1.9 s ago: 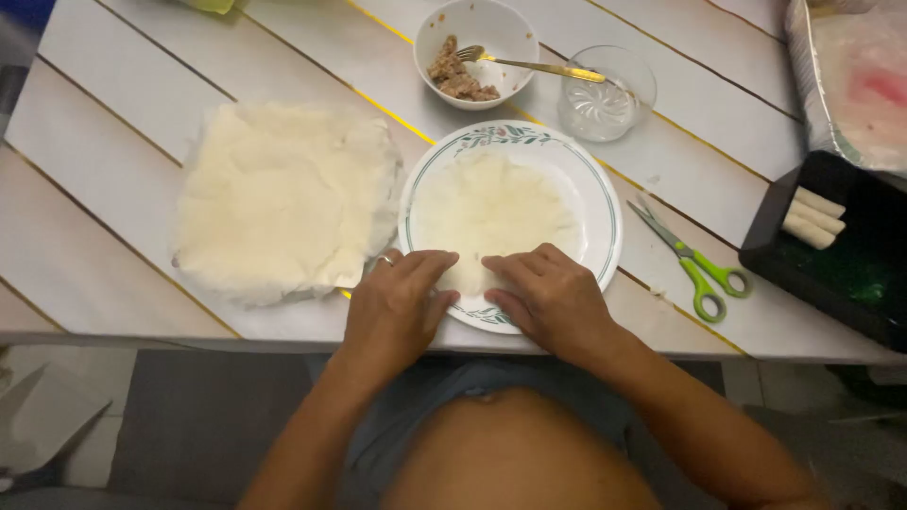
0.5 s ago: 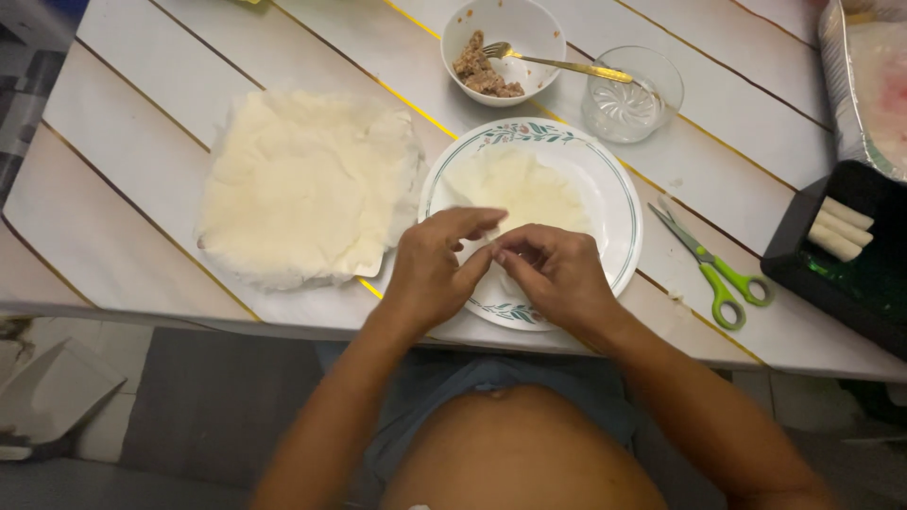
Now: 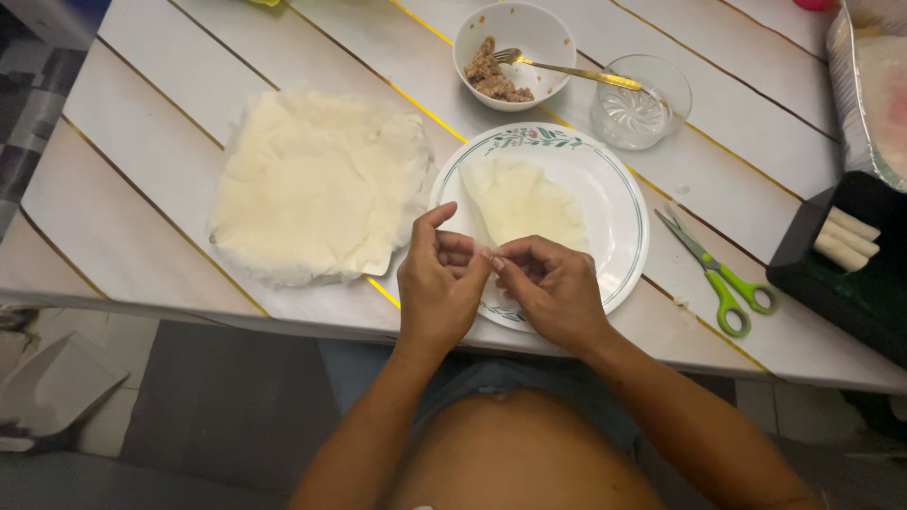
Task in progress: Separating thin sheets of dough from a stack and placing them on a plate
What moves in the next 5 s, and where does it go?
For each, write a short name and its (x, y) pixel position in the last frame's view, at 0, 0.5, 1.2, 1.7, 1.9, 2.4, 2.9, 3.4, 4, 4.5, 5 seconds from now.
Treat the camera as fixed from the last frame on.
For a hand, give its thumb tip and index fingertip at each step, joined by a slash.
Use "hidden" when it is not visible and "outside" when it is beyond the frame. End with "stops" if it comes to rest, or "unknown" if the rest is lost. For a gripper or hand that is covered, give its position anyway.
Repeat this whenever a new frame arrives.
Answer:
thin round dough wrapper: (519, 220) (517, 217) (514, 228) (516, 238) (519, 242) (517, 251) (515, 252) (513, 270) (511, 259) (514, 249) (525, 250)
left hand: (484, 254)/(449, 208) (483, 253)/(457, 209) (491, 234)/(455, 207) (497, 223)/(495, 211) (496, 223)/(491, 210) (490, 218)/(492, 251) (483, 250)/(490, 279) (479, 237)/(480, 266) (482, 233)/(485, 264) (501, 252)/(504, 277) (503, 256)/(505, 278)
right hand: (496, 263)/(495, 258) (497, 260)/(501, 254) (508, 271)/(510, 272) (500, 234)/(522, 203) (519, 206)/(524, 210) (512, 215)/(509, 216) (533, 222)/(532, 230) (517, 256)/(534, 266) (527, 229)/(540, 255) (529, 207)/(543, 234) (529, 206)/(545, 217)

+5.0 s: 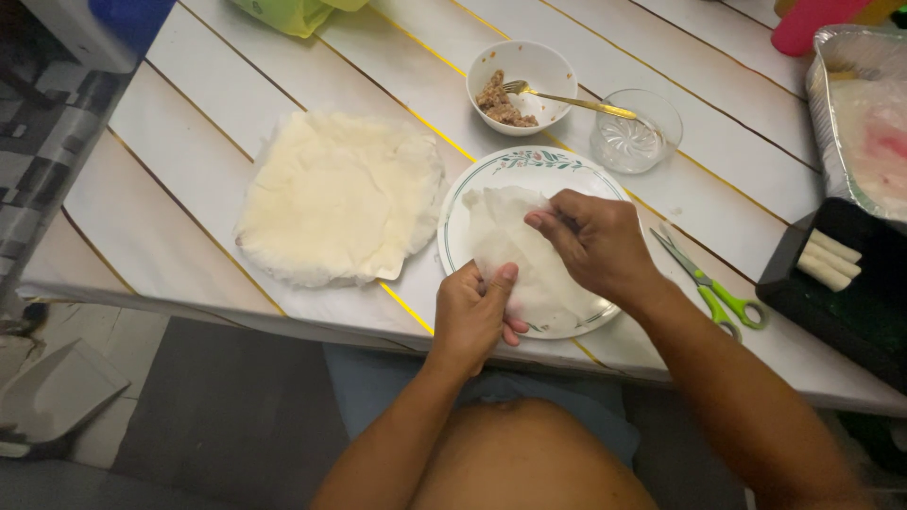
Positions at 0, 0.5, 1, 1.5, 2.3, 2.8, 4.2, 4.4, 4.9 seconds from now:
thin round dough wrapper: (530, 256) (515, 293) (522, 299) (527, 300) (514, 300) (515, 298) (516, 308) (518, 307) (525, 306)
left hand: (510, 261)/(510, 283) (484, 284)/(489, 300) (498, 287)/(493, 312) (511, 270)/(496, 274) (479, 282)/(473, 287) (467, 288)/(456, 271) (475, 290)/(457, 272) (480, 292)/(459, 266) (477, 290)/(464, 264)
right hand: (535, 216)/(549, 226) (525, 294)/(534, 297) (530, 279)/(534, 292) (535, 280)/(535, 286) (508, 297)/(512, 302) (489, 294)/(487, 282) (490, 283)/(488, 276) (493, 296)/(486, 284) (500, 303)/(490, 288)

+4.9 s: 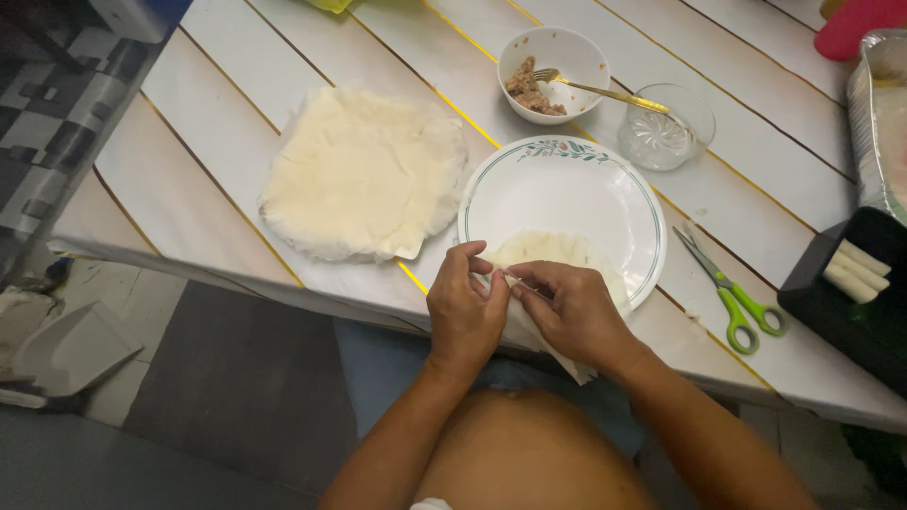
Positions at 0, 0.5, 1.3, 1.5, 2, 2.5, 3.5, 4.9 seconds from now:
thin round dough wrapper: (541, 293) (542, 292) (543, 293) (542, 294) (544, 295) (547, 295) (539, 276) (568, 237)
left hand: (495, 274)/(484, 247) (490, 277)/(477, 249) (497, 283)/(479, 257) (495, 281)/(482, 254) (500, 283)/(487, 255) (495, 279)/(481, 252) (510, 280)/(494, 225) (571, 227)/(545, 218)
right hand: (517, 288)/(508, 272) (517, 287)/(511, 274) (512, 281)/(503, 276) (514, 277)/(503, 275) (523, 282)/(511, 277) (529, 276)/(520, 277) (544, 269)/(531, 234) (572, 225)/(573, 220)

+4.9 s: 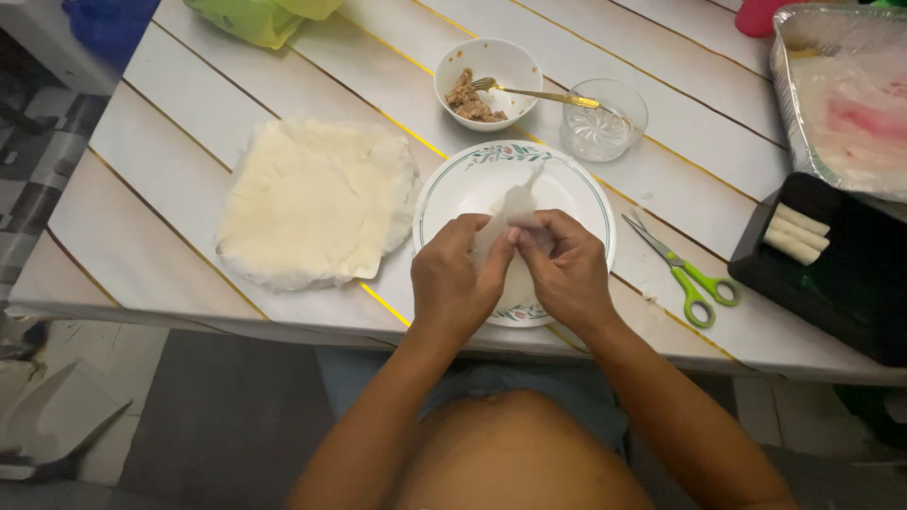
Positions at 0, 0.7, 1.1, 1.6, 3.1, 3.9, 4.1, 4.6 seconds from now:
thin round dough wrapper: (513, 241) (502, 238) (496, 255) (494, 263) (503, 269) (501, 283) stops
left hand: (513, 231)/(489, 226) (475, 213)/(470, 248) (470, 207)/(470, 238) (453, 223)/(461, 251) (489, 226)/(478, 225) (482, 235)/(477, 239) stops
right hand: (515, 229)/(515, 224) (514, 197)/(521, 209) (493, 209)/(501, 223) (500, 210)/(509, 237) (511, 216)/(512, 237) (493, 240)/(496, 227) (497, 236)/(499, 232) (492, 224)/(491, 225)

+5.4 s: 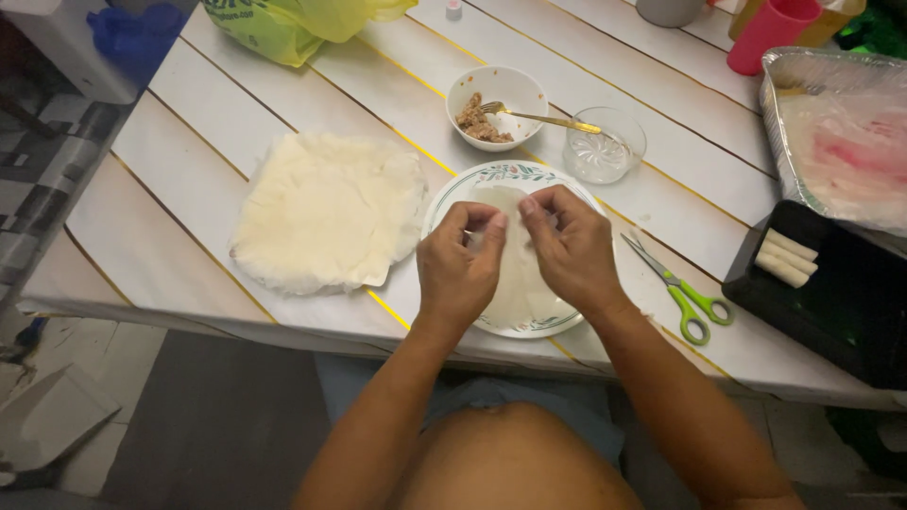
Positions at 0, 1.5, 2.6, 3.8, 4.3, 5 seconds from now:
left hand: (501, 215)/(496, 216) (507, 214)/(503, 236) (491, 223)/(479, 240) (493, 203)/(489, 233) (477, 209)/(478, 237) (486, 207)/(480, 231)
right hand: (522, 205)/(520, 214) (517, 218)/(525, 234) (521, 228)/(526, 250) (546, 208)/(543, 234) (552, 207)/(551, 232) (550, 217)/(546, 237)

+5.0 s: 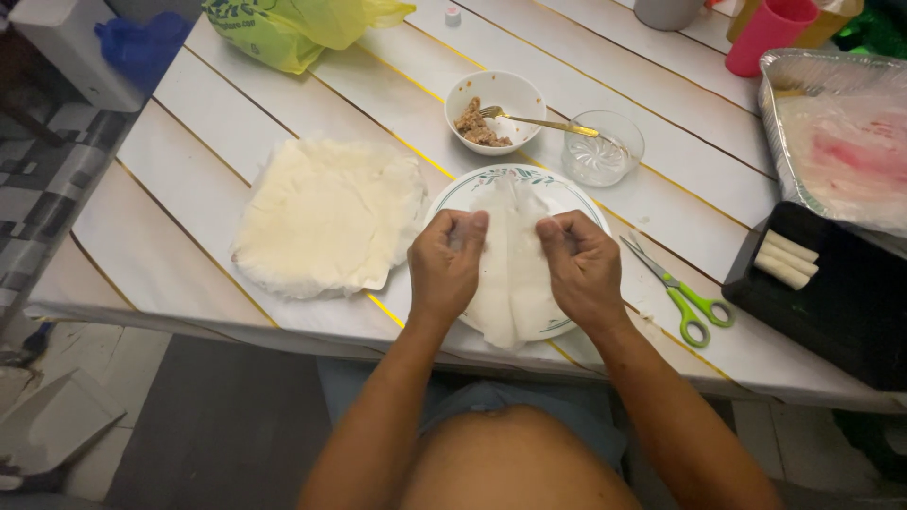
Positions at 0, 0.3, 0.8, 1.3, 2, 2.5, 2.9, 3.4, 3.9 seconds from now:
left hand: (483, 211)/(477, 236) (498, 203)/(491, 221) (527, 203)/(518, 216) (494, 207)/(494, 225) (493, 216)/(489, 225) (506, 215)/(502, 223) (508, 214)/(507, 224) (489, 212)/(491, 226) (505, 211)/(501, 232)
right hand: (547, 220)/(543, 241) (536, 231)/(532, 248) (530, 217)/(542, 225) (539, 210)/(543, 236) (533, 223)/(540, 246) (528, 245)/(544, 258) (522, 224)/(529, 223) (536, 212)/(541, 224) (524, 220)/(533, 232)

